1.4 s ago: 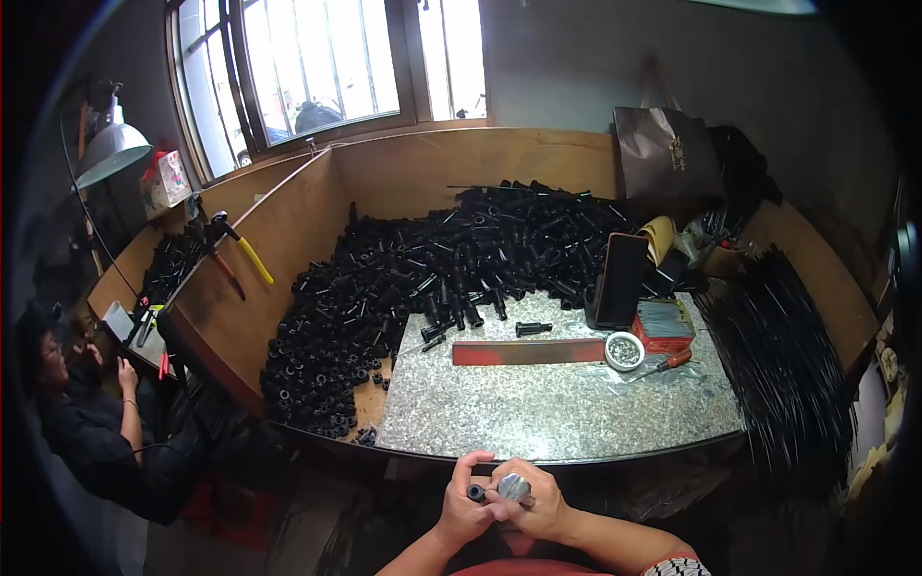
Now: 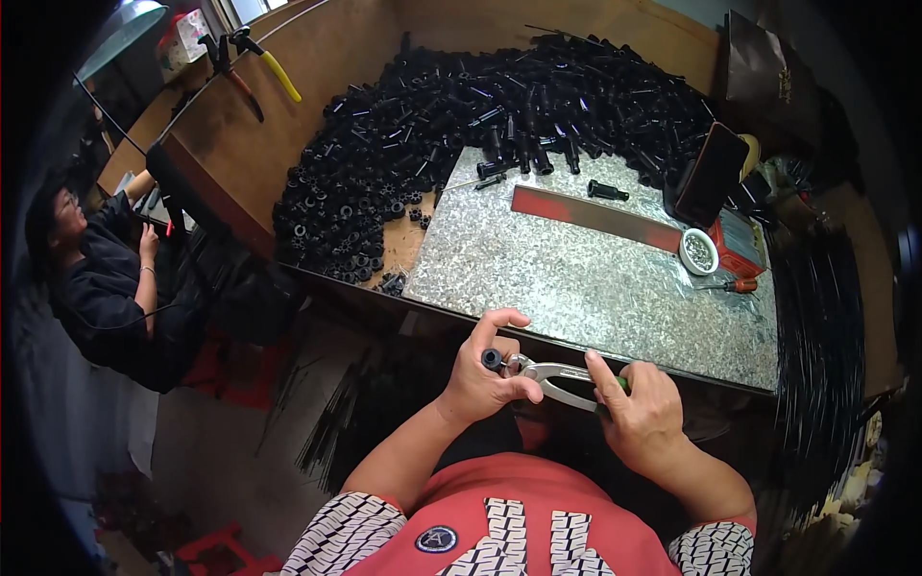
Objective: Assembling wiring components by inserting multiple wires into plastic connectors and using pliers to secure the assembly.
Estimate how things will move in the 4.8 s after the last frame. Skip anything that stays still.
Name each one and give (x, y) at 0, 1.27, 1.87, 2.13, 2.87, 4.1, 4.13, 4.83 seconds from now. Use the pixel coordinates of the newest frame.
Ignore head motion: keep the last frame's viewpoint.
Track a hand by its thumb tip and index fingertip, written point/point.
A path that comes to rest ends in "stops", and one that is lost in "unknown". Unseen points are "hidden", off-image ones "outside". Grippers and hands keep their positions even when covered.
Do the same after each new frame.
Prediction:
green-handled pincer pliers: (565, 382) (566, 399) (669, 322) (683, 325) stops
right hand: (609, 396)/(592, 356) (620, 418)/(596, 376) (673, 341)/(695, 292) (783, 384)/(807, 351) (783, 398)/(787, 397) (813, 354)/(835, 338) (820, 351)/(842, 334) (839, 336)/(839, 342)

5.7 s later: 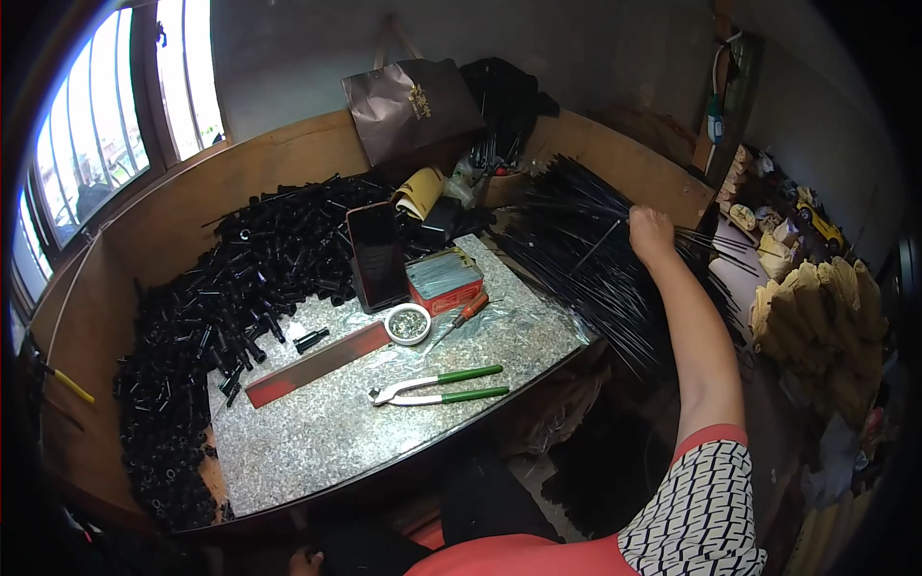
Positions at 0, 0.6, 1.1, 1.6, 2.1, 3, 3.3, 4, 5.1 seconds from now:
bundle of thin black rods: (645, 220) (658, 192) (643, 156) (607, 141) (555, 124) (280, 362) (290, 391) (252, 422) (251, 407)
left hand: (322, 551)/(310, 545) (315, 549)/(304, 541) (321, 536)/(306, 521) (332, 532)/(318, 513) (334, 503)/(307, 471) (307, 389)/(220, 355) (258, 378)/(223, 345) (259, 394)/(254, 382) (264, 392)/(264, 382)
right hand: (635, 226)/(637, 225) (643, 184)/(650, 190) (647, 154)/(649, 152) (613, 155)/(623, 144) (564, 134)/(579, 129) (292, 370)/(284, 347) (318, 408)/(313, 384) (595, 310)/(595, 302) (359, 505)/(342, 479)

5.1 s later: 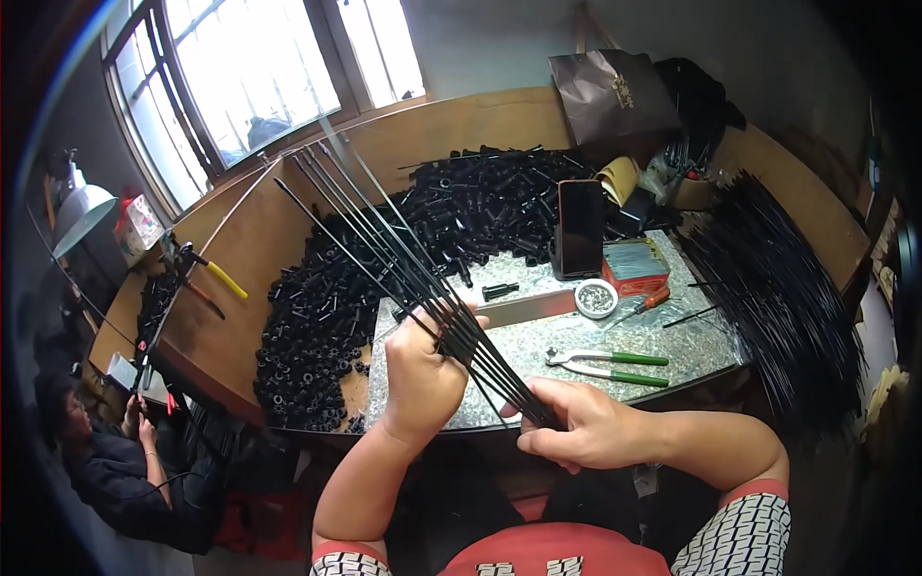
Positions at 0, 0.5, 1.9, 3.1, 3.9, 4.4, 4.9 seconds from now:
bundle of thin black rods: (452, 328) (453, 318) (454, 298) (456, 282) (478, 350) (496, 381) (498, 379)
left hand: (470, 318)/(473, 309) (464, 283)/(458, 276) (444, 263)/(448, 251) (456, 256)/(457, 243) (486, 380)/(514, 354) (514, 446)/(517, 389) (525, 443)/(513, 376)
right hand: (522, 443)/(512, 415) (495, 442)/(480, 413) (534, 422)/(515, 396) (520, 372)/(494, 344) (524, 459)/(529, 465) (531, 446)/(526, 431) (547, 457)/(548, 438)

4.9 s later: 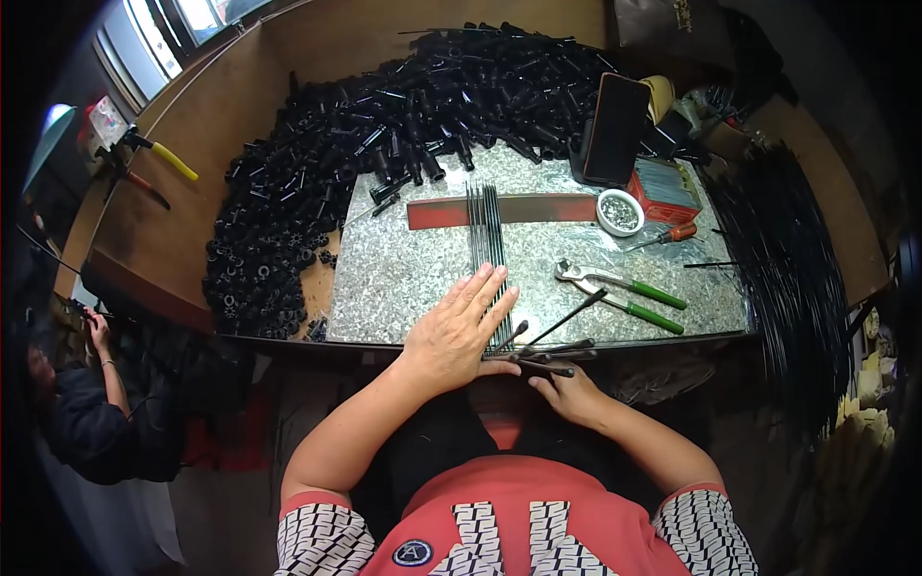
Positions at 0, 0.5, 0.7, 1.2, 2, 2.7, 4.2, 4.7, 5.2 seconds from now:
left hand: (517, 370)/(514, 287) (508, 351)/(513, 287) (504, 361)/(517, 286) (506, 366)/(519, 287) (504, 352)/(517, 289) (519, 372)/(513, 288) (520, 370)/(515, 287) (525, 365)/(515, 286) (501, 362)/(515, 284)
right hand: (532, 383)/(534, 360) (569, 393)/(557, 369) (639, 229)/(637, 218) (678, 192)/(679, 192) (557, 197)/(543, 188) (542, 197)/(538, 195) (531, 194)/(531, 193) (553, 178)/(546, 167) (685, 197)/(685, 197)

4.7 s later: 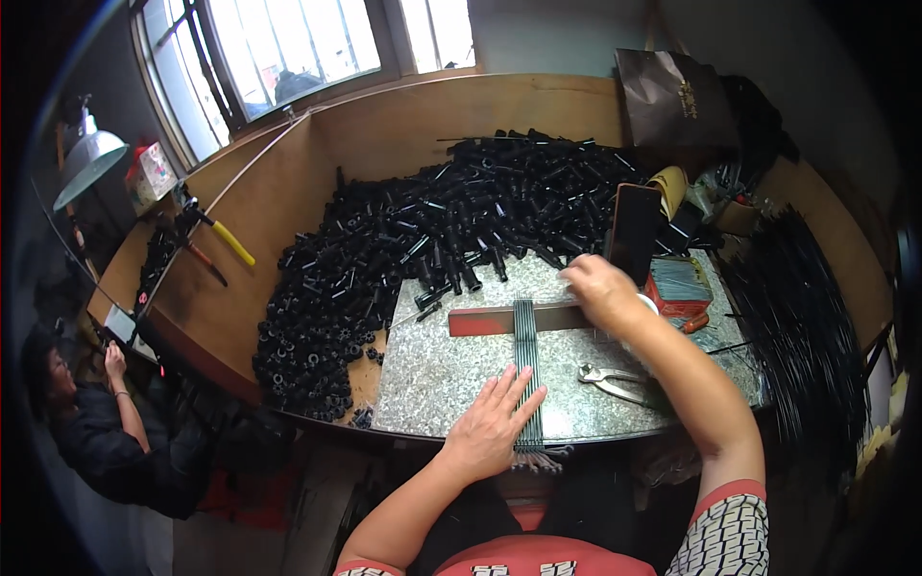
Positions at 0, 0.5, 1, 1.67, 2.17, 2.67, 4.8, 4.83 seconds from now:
left hand: (548, 455)/(541, 386) (527, 452)/(541, 385) (523, 444)/(543, 386) (545, 451)/(537, 387) unknown
right hand: (575, 287)/(569, 277) (697, 286)/(697, 287) (605, 290)/(585, 279) (562, 299)/(551, 291) (557, 300)/(547, 292) (552, 299)/(540, 291) (687, 284)/(690, 278) (688, 283)/(691, 277)

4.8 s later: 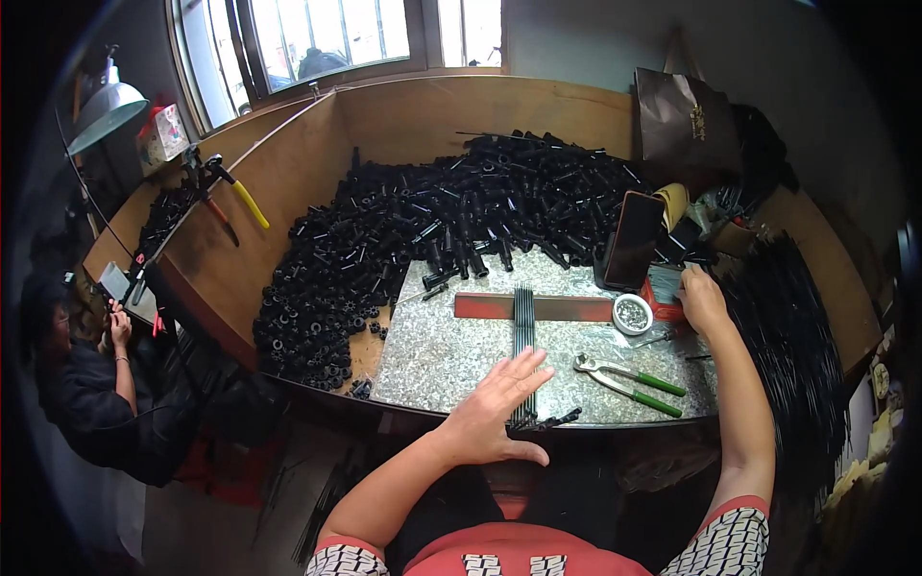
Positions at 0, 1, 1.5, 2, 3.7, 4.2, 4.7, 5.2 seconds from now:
bundle of thin black rods: (524, 360) (536, 381) (538, 383) hidden (540, 379) (540, 378) (540, 379) (546, 384)
left hand: (547, 458)/(555, 369) (566, 394)/(573, 380) (567, 400)/(571, 386) unknown
right hand: (683, 291)/(687, 285) (636, 395)/(614, 380) (634, 400)/(612, 384) (635, 393)/(623, 380) unknown

